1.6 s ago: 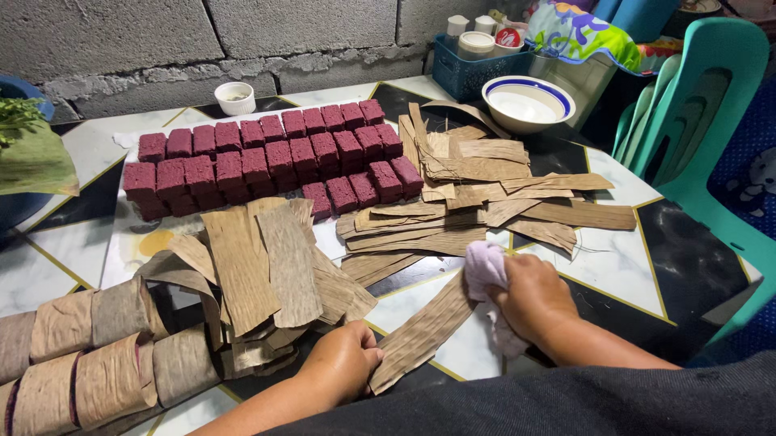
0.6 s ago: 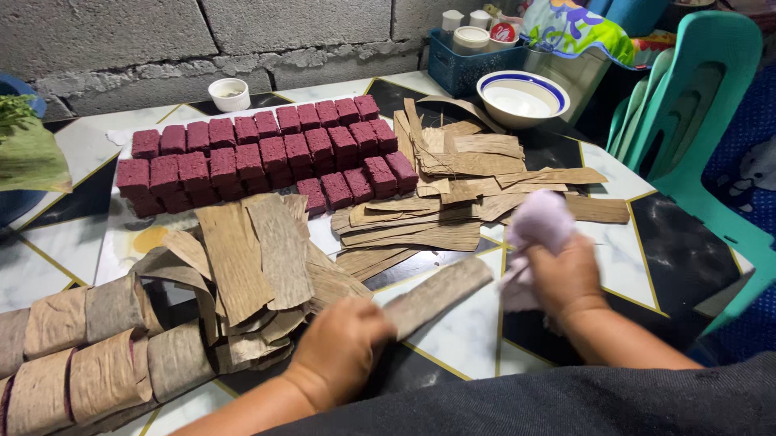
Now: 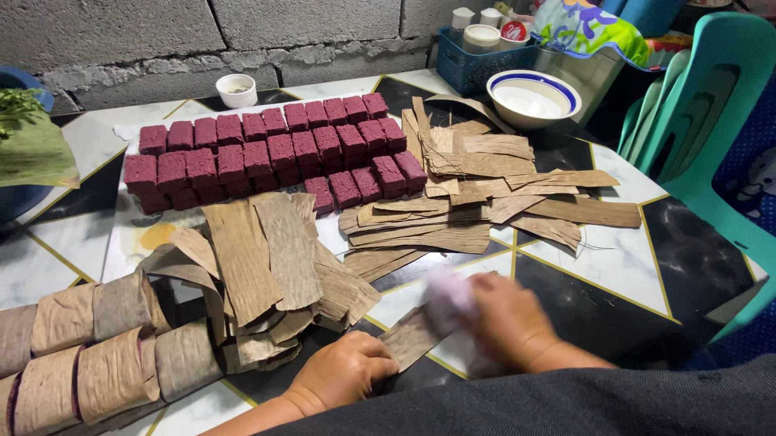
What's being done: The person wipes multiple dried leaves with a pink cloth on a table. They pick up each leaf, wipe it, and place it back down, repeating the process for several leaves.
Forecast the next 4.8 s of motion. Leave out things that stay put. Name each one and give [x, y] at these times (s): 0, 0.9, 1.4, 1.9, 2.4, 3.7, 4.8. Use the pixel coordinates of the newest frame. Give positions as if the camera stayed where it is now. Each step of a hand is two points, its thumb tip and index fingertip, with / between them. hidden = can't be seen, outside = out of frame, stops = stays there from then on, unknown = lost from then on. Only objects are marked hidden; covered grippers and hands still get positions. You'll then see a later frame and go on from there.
pink cloth: [450, 300] [526, 261] [496, 275] [497, 274] [494, 273] [516, 230] [427, 328]
dried leaf strip: [412, 338] [446, 308] [227, 190] [285, 248] stops
dried leaf strip: hidden hidden hidden hidden [387, 262] [437, 309] [458, 308]
left hand: [387, 393]/[394, 372] [379, 350]/[386, 341] [217, 207]/[220, 199] [338, 296]/[334, 280] [368, 276]/[359, 269] [381, 329]/[377, 320] [384, 351]/[376, 345]
right hand: [466, 312]/[465, 287] [515, 266]/[515, 269] [497, 282]/[509, 272] [496, 284]/[507, 262] [494, 284]/[505, 259] [509, 248]/[512, 237] [448, 345]/[437, 308]

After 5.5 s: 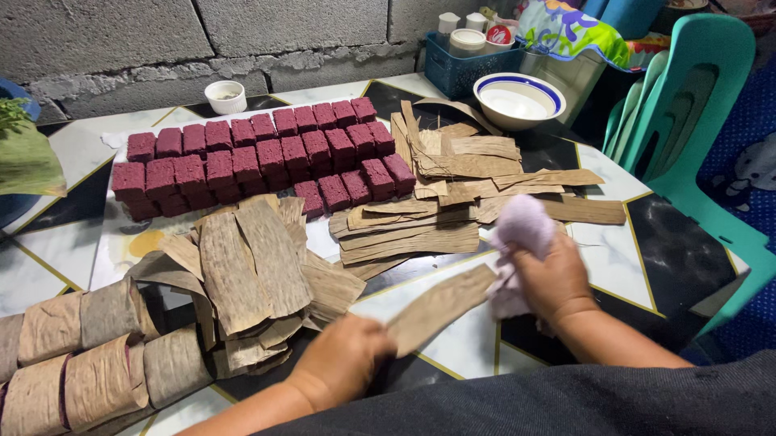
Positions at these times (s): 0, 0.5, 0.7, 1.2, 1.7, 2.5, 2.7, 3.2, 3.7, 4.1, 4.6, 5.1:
pink cloth: [521, 240] [411, 332] [473, 292] [419, 329] [497, 284] [501, 280] [500, 279] [501, 277] [518, 330] stops
dried leaf strip: [439, 308] [464, 307] [427, 329] [462, 307] [431, 301] [223, 260] stops
dried leaf strip: hidden hidden hidden hidden hidden [417, 245] [417, 245] [429, 234] [446, 214] [402, 261] [422, 276] [403, 261]
left hand: [380, 354]/[391, 349] [369, 382]/[384, 366] [372, 382]/[387, 365] [373, 386]/[385, 366] [356, 323]/[365, 311] [323, 307]/[306, 286] [362, 300]/[359, 267] [375, 286]/[368, 262] [372, 251]/[372, 243] [365, 253]/[373, 230] [390, 248]/[390, 250] [357, 229]/[356, 245]
right hand: [511, 249]/[519, 244] [439, 341]/[424, 309] [482, 309]/[481, 285] [439, 343]/[432, 305] [504, 296]/[512, 281] [501, 294]/[517, 275] [500, 295]/[519, 273] [499, 295]/[517, 274] [441, 257]/[471, 228] [415, 261]/[429, 204] [419, 228]/[409, 235] [446, 220]/[440, 224]

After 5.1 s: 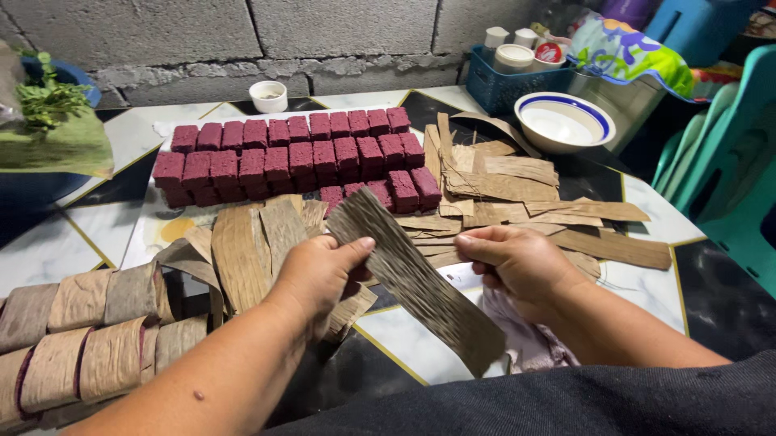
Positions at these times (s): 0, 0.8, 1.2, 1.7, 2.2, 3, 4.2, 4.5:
pink cloth: [524, 333] [524, 333] [510, 293] [527, 261] [508, 203] [423, 303] [496, 233] [383, 348]
dried leaf strip: [415, 279] [425, 297] [411, 328] [418, 299] [401, 316] [377, 338] [405, 302] [430, 297]
left hand: [372, 241]/[370, 257] [377, 303]/[379, 310] [369, 344]/[371, 353] [351, 342]/[351, 312] [370, 420]/[378, 370] [353, 398]/[348, 377] [348, 346]/[348, 325] [355, 375]/[356, 358]
right hand: [464, 241]/[457, 245] [491, 170]/[502, 161] [511, 327]/[506, 272] [518, 253]/[523, 209] [511, 227]/[508, 173] [460, 324]/[434, 288] [495, 246]/[507, 218] [410, 379]/[385, 327]

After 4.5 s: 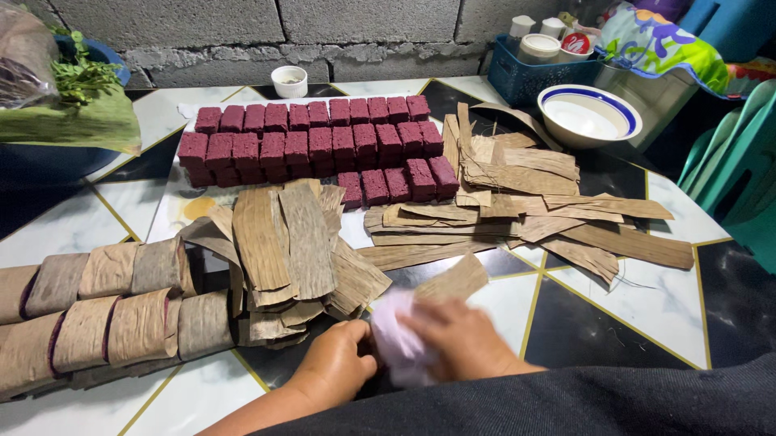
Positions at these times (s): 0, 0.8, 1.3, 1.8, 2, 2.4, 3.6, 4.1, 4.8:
pink cloth: [400, 333] [410, 335] [509, 282] [510, 286] [506, 287] [519, 286] [425, 328] [533, 262] [482, 268]
dried leaf strip: [446, 287] [447, 290] [346, 209] [284, 238] stops
dried leaf strip: [421, 254] [421, 254] [421, 254] [421, 254] [430, 254] [447, 275] [471, 292] [455, 298] [426, 319]
left hand: [370, 359]/[371, 342] [377, 360]/[376, 351] [311, 280]/[310, 270] [373, 297]/[375, 266] [404, 321]/[399, 271] [424, 378]/[420, 322] [387, 371]/[394, 361] [397, 347]/[404, 327] [391, 351]/[385, 324]
right hand: [424, 365]/[402, 313] [444, 359]/[410, 314] [517, 300]/[522, 262] [519, 301]/[523, 264] [514, 303]/[520, 262] [527, 304]/[529, 266] [455, 353]/[426, 303] [540, 277]/[543, 241] [488, 292]/[494, 250]

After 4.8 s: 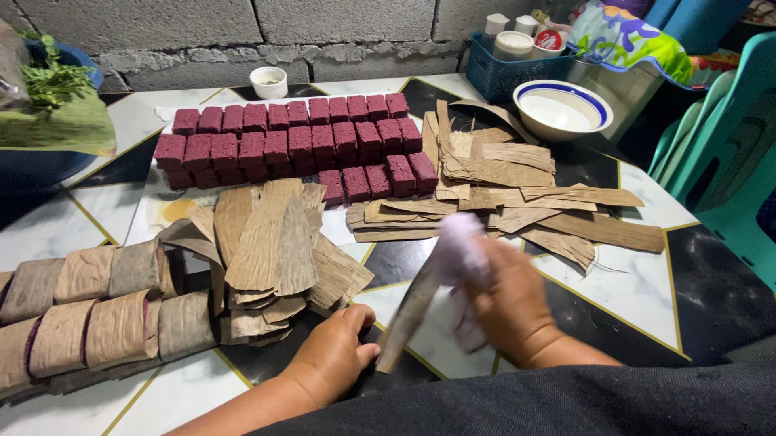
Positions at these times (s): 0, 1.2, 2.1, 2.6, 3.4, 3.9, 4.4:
pink cloth: [462, 260] [403, 314] [395, 317] [479, 273] [504, 282] stops
dried leaf strip: [409, 312] [479, 293] [461, 284] [417, 307] [431, 305] [439, 278] [279, 234]
left hand: [375, 346]/[368, 319] [376, 394]/[383, 352] [373, 379]/[375, 353] [374, 370]/[382, 341] [388, 340]/[379, 337] [382, 307]/[389, 300] [279, 275]/[273, 247]
right hand: [468, 282]/[472, 241] [418, 344]/[412, 288] [413, 335]/[395, 295] [498, 278]/[481, 250] [510, 296]/[508, 262] [515, 298]/[517, 258] [515, 295]/[516, 259]

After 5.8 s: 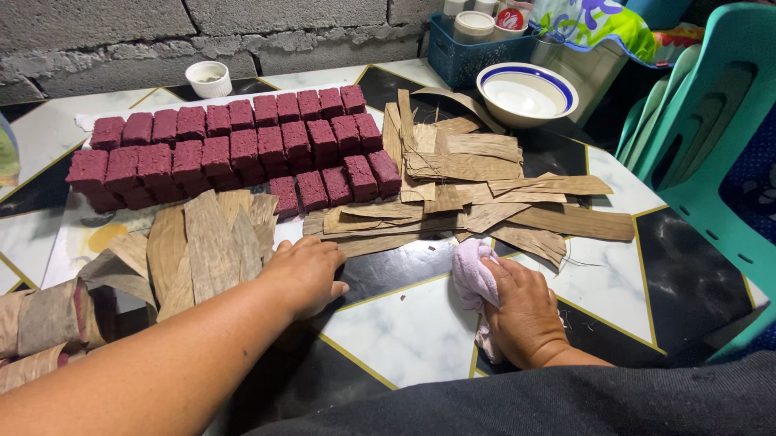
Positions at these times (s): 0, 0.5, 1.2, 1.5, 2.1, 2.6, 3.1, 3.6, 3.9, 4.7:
pink cloth: [475, 281] [476, 282] [467, 259] [393, 327] [430, 269] [440, 310] [379, 347] [468, 285] [390, 341] [397, 337]
dried leaf strip: [382, 243] [402, 273] [368, 284] [356, 285] [384, 336] [385, 353] [442, 308] [409, 324] [448, 307] [449, 305]
left hand: [343, 293]/[339, 265] [341, 304]/[341, 298] [316, 320]/[318, 314] [298, 316]/[299, 313] [341, 342]/[334, 343] [345, 369]/[340, 366] [339, 379]/[345, 368] [343, 380]/[352, 364] [339, 373]/[349, 365] [350, 377]/[350, 364]
right hand: [488, 304]/[484, 257] [488, 304]/[486, 259] [475, 283]/[463, 272] [430, 346]/[396, 306] [447, 290]/[434, 274] [459, 334]/[446, 286] [407, 376]/[378, 325] [486, 306]/[475, 263] [429, 368]/[396, 316] [432, 364]/[403, 311]

